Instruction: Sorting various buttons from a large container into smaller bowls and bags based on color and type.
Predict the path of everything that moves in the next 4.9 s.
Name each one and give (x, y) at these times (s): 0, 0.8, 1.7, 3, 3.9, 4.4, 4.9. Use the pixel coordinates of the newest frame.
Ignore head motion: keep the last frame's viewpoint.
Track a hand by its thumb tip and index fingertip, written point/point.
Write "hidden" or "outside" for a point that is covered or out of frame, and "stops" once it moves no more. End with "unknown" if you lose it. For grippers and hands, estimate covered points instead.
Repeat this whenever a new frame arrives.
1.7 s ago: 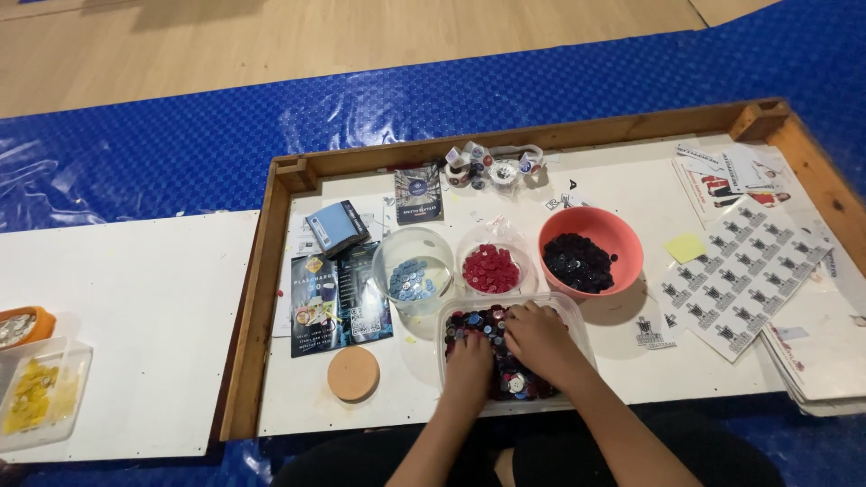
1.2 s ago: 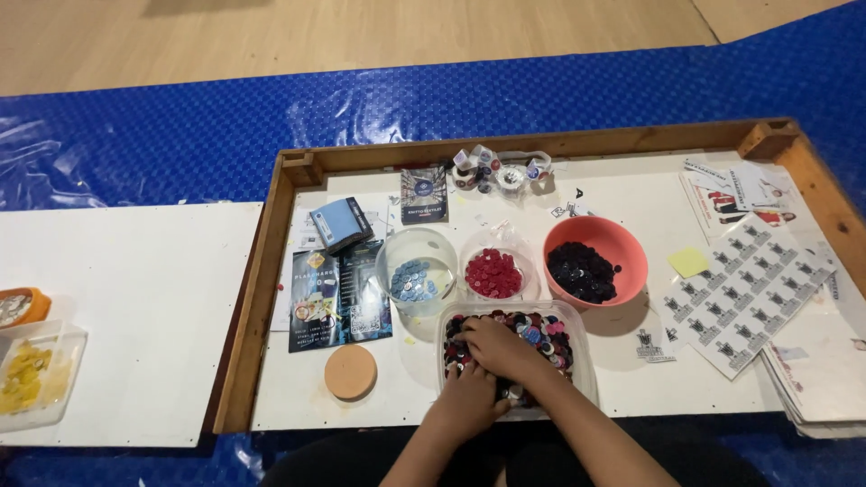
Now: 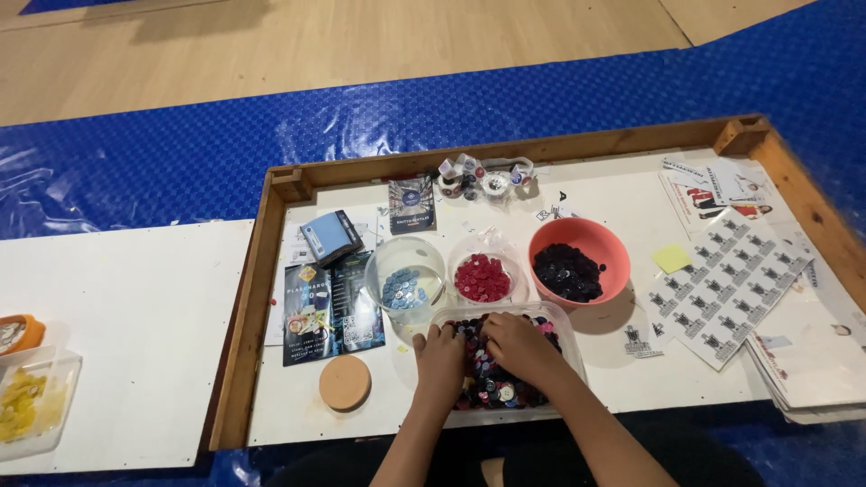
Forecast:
left hand: (459, 369)/(459, 347) (467, 343)/(463, 334) (447, 323)/(445, 314) (458, 342)/(458, 335) (464, 334)/(462, 337) (471, 337)/(468, 330) (467, 356)/(476, 344)
right hand: (491, 342)/(491, 343) (469, 344)/(468, 345) (458, 347)/(462, 342) (498, 356)/(493, 352) (502, 349)/(500, 340) (490, 314)/(486, 313) (488, 322)/(481, 318)

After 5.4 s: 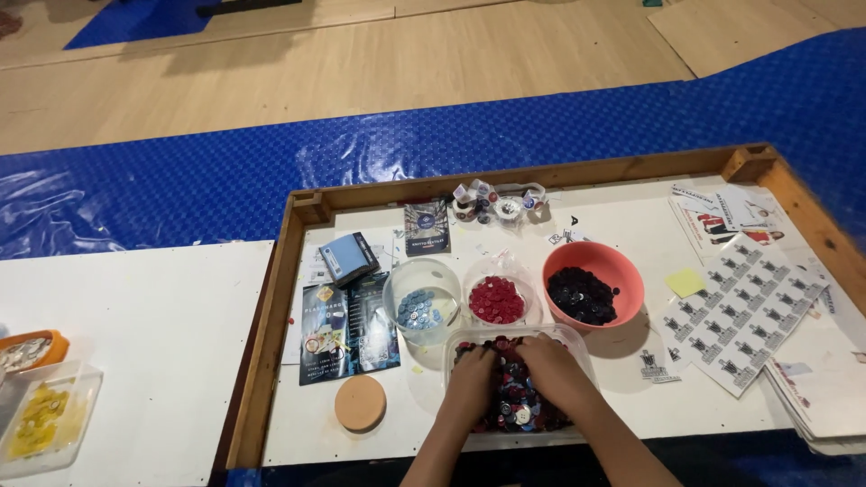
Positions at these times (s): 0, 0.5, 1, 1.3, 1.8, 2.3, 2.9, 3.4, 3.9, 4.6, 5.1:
small red button: hidden hidden hidden (495, 345) (521, 319) hidden hidden hidden hidden hidden hidden
left hand: (492, 373)/(494, 366) (476, 375)/(485, 367) (485, 371)/(488, 369) (492, 352)/(491, 348) (493, 360)/(495, 352) (492, 355)/(490, 347) (500, 383)/(504, 371) (485, 368)/(484, 371) (497, 357)/(503, 351) (494, 370)/(501, 368) (483, 371)/(486, 372)
right hand: (541, 366)/(523, 366) (504, 371)/(493, 371) (581, 298)/(581, 283) (507, 342)/(500, 336) (521, 319)/(514, 316) (493, 352)/(490, 348) (533, 326)/(523, 331) (522, 370)/(522, 374) (524, 348)/(527, 353) (587, 301)/(581, 292) (508, 382)/(505, 369)

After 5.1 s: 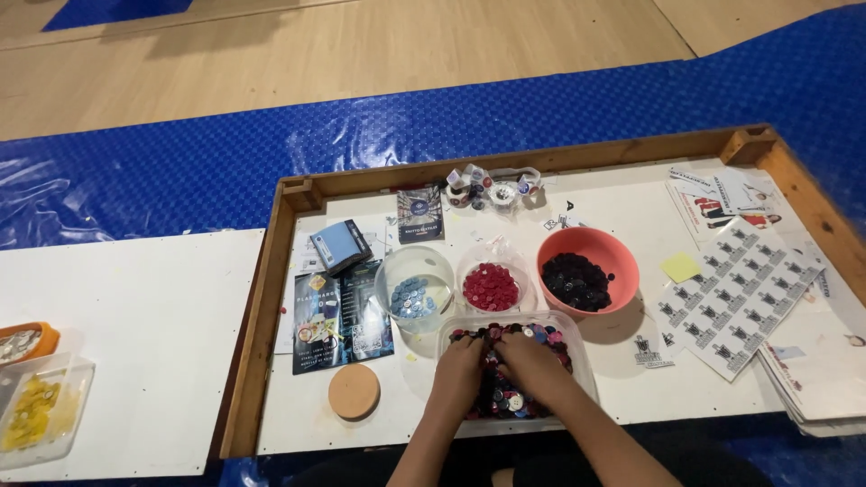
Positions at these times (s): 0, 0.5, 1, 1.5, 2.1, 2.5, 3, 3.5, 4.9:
left hand: (476, 357)/(480, 359) (482, 369)/(482, 362) (461, 369)/(474, 358) (453, 360)/(470, 336) (471, 378)/(482, 356) (483, 373)/(488, 354) (489, 392)/(496, 397) (484, 365)/(484, 360) (512, 383)/(513, 359)
right hand: (502, 368)/(499, 355) (519, 387)/(515, 373) (517, 354)/(506, 342) (509, 372)/(500, 363) (527, 368)/(529, 376) (512, 380)/(507, 371) (544, 380)/(544, 380) (510, 348)/(511, 348) (533, 316)/(528, 314)

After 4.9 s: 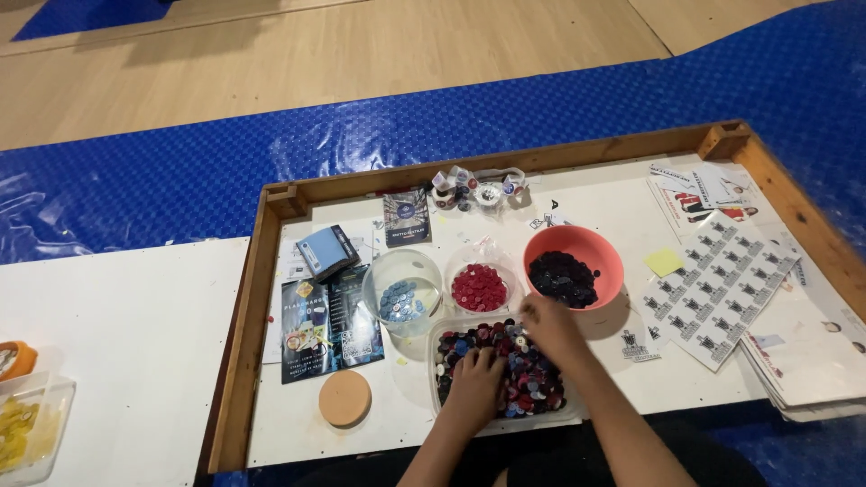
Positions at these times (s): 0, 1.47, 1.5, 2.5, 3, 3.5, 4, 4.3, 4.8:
left hand: (504, 384)/(504, 360) (477, 388)/(484, 374) (474, 390)/(483, 376) (479, 397)/(482, 385) (489, 388)/(489, 373) (508, 384)/(507, 367) (501, 387)/(500, 367) (505, 382)/(500, 372) (473, 375)/(471, 352)
right hand: (522, 316)/(517, 315) (520, 404)/(513, 400) (519, 403)/(510, 401) (539, 375)/(538, 371) (519, 365)/(515, 360) (525, 324)/(522, 330) (520, 361)/(516, 356) (506, 373)/(508, 375) (577, 304)/(579, 271)

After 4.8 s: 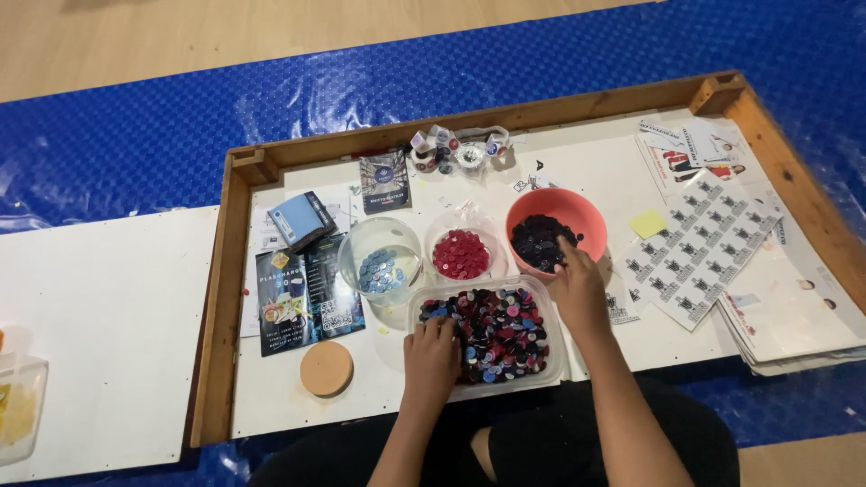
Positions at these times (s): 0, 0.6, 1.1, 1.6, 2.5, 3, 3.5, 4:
left hand: (455, 341)/(453, 319) (478, 355)/(467, 355) (482, 358)/(476, 348) (487, 358)/(482, 343) (486, 359)/(480, 341) (485, 358)/(484, 341) (472, 357)/(465, 329) (483, 367)/(477, 330)
right hand: (559, 269)/(562, 236) (516, 334)/(512, 333) (505, 320)/(504, 323) (505, 335)/(498, 331) (535, 280)/(534, 273) (567, 270)/(554, 264) (502, 344)/(486, 338) (509, 345)/(492, 325)

